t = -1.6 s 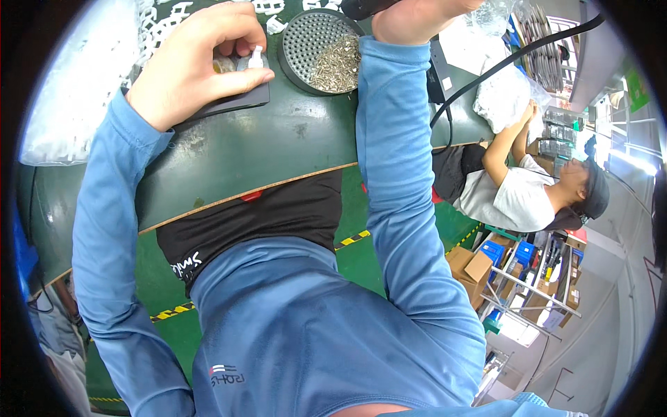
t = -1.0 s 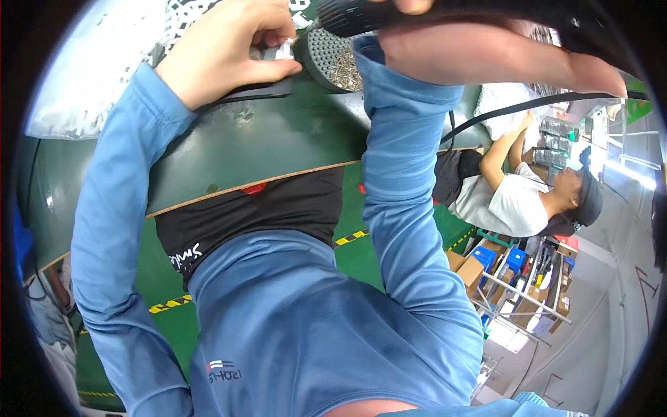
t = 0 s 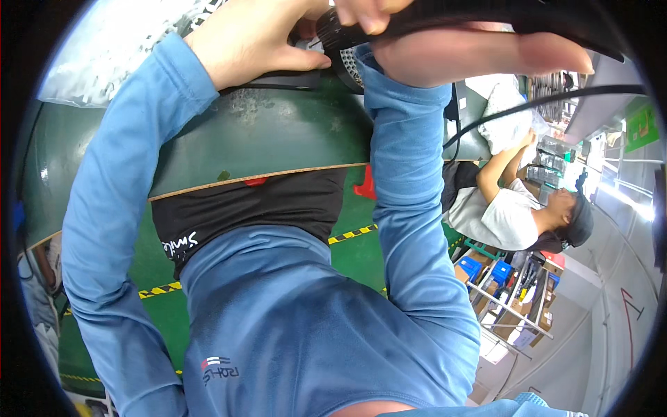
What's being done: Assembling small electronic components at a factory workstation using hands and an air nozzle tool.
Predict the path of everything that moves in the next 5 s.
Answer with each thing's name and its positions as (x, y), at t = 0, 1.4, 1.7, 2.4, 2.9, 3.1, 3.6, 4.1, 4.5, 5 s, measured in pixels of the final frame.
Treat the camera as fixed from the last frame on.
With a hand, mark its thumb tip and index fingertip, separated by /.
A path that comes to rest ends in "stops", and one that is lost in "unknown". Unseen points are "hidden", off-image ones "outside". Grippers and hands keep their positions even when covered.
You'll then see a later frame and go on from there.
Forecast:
black corded electric screwdriver: (469, 13) (465, 30) (440, 13) hidden hidden hidden (430, 9) stops
small round white plastic cap: hidden hidden hidden outside outside outside (360, 9) (316, 48) stops
left hand: (324, 55)/(331, 26) outside unknown

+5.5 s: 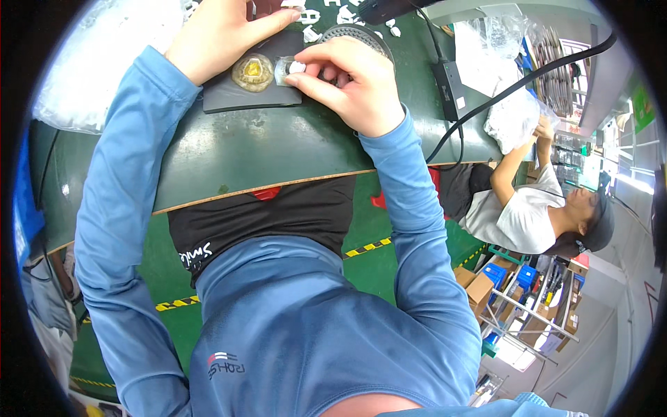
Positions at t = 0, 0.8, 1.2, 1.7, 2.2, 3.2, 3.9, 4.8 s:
small round white plastic cap: (297, 68) (292, 65) (312, 54) (293, 68) (291, 70) hidden hidden hidden
white plastic clip: (293, 4) (301, 14) (302, 17) (304, 19) (303, 20) (319, 17) (351, 48) (294, 66)
left hand: (290, 14)/(282, 6) (294, 21)/(286, 13) (293, 22)/(286, 13) (293, 26)/(289, 13) (291, 26)/(288, 11) (297, 23)/(305, 10) (329, 56)/(341, 44) (279, 40)/(282, 31)
right hand: (289, 82)/(297, 62) (294, 74)/(295, 54) (324, 50)/(314, 39) (296, 71)/(289, 56) (299, 65)/(296, 51) (293, 67)/(301, 60) (345, 59)/(360, 46) (290, 87)/(290, 57)

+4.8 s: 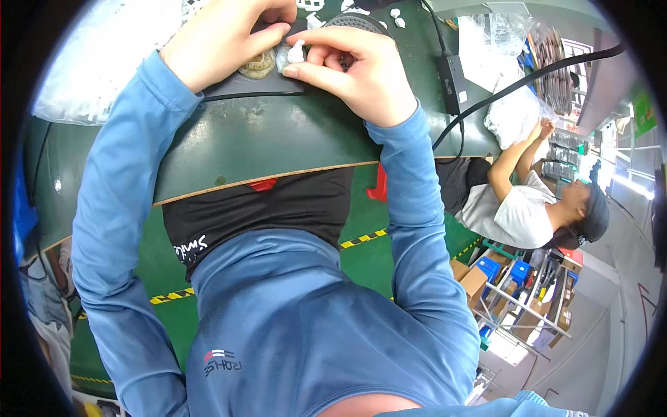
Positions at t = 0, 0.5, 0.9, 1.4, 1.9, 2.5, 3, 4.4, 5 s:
black corded electric screwdriver: outside outside outside (419, 16) (401, 14) (403, 17) (516, 30) hidden (457, 23)
white plastic clip: (296, 52) (296, 50) (294, 52) (294, 52) (294, 52) (294, 52) (294, 52) (289, 55) (272, 56)
left hand: (281, 25)/(284, 16) (280, 26)/(281, 18) (281, 25)/(284, 17) (274, 25)/(279, 16) (267, 26)/(274, 16) (270, 25)/(276, 16) (289, 65)/(302, 26) (287, 64)/(295, 38) (284, 64)/(284, 40)
right hand: (291, 74)/(292, 44) (289, 69)/(296, 42) (406, 20)/(442, 3) (580, 48)/outside (544, 26)/outside (528, 15)/outside (598, 87)/outside unknown

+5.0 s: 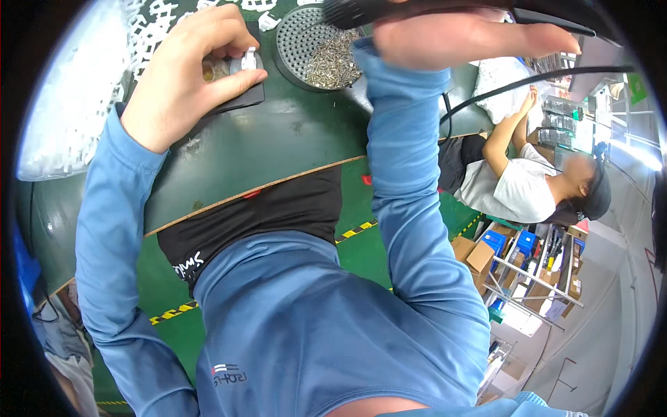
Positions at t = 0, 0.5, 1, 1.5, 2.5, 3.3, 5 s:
black corded electric screwdriver: (448, 7) (405, 8) (464, 4) (536, 14) (488, 3) outside (417, 2)
white plastic clip: (249, 60) (269, 55) (272, 53) (272, 53) (273, 47) (273, 51) hidden
left hand: (263, 68)/(260, 42) (265, 69)/(263, 43) (266, 68)/(266, 39) (271, 67)/(270, 38) (284, 46)/(286, 16) (280, 66)/(262, 42) outside

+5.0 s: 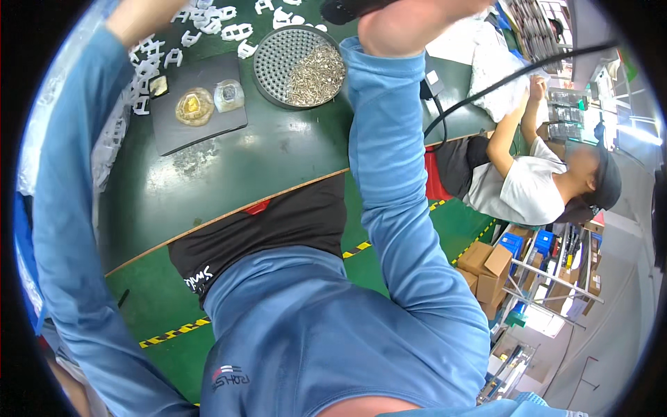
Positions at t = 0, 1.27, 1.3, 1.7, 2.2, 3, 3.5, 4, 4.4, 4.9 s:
black corded electric screwdriver: (354, 8) (269, 7) stops
white plastic clip: hidden (184, 27) (187, 25) (197, 36) hidden hidden hidden hidden hidden (244, 60)
small round white plastic cap: hidden hidden hidden hidden (257, 100) (235, 92) stops
left hand: outside (180, 32)/(179, 27) (185, 31)/(183, 27) (191, 37)/(188, 33) (181, 11)/(187, 7) (186, 20)/(195, 13) (188, 23)/(198, 14) (201, 26)/(208, 12) (235, 64)/(244, 31) (236, 72)/(235, 45)
right hand: (520, 5)/outside (273, 49)/(280, 41) (301, 36)/(309, 27) (344, 28)/(352, 19) (247, 112)/(255, 90) (244, 73)/(249, 70) (241, 78)/(249, 76) (233, 92)/(245, 63) (236, 79)/(231, 49) (256, 53)/(266, 31)

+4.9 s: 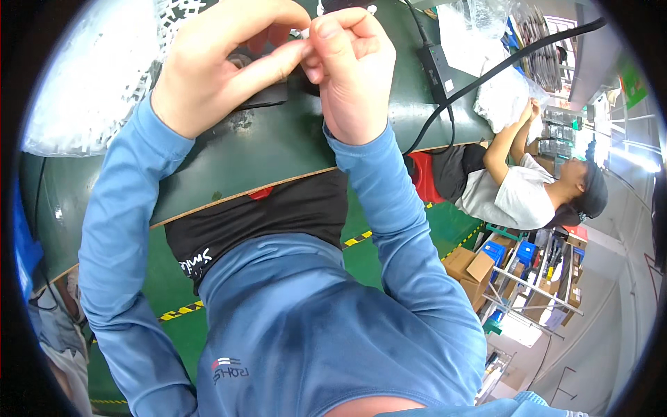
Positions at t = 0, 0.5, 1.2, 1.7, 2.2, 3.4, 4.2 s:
black corded electric screwdriver: outside outside outside (351, 3) (373, 14) (504, 17) hidden
white plastic clip: (305, 33) (297, 49) (276, 62) stops
left hand: (290, 44)/(300, 17) (277, 14)/(278, 7) (262, 25)/(258, 22) (255, 30)/(253, 25) (254, 30)/(250, 25) (274, 67)/(282, 31) (282, 74)/(285, 46)
right hand: (316, 30)/(322, 12) (291, 61)/(297, 26) (348, 60)/(374, 33) unknown

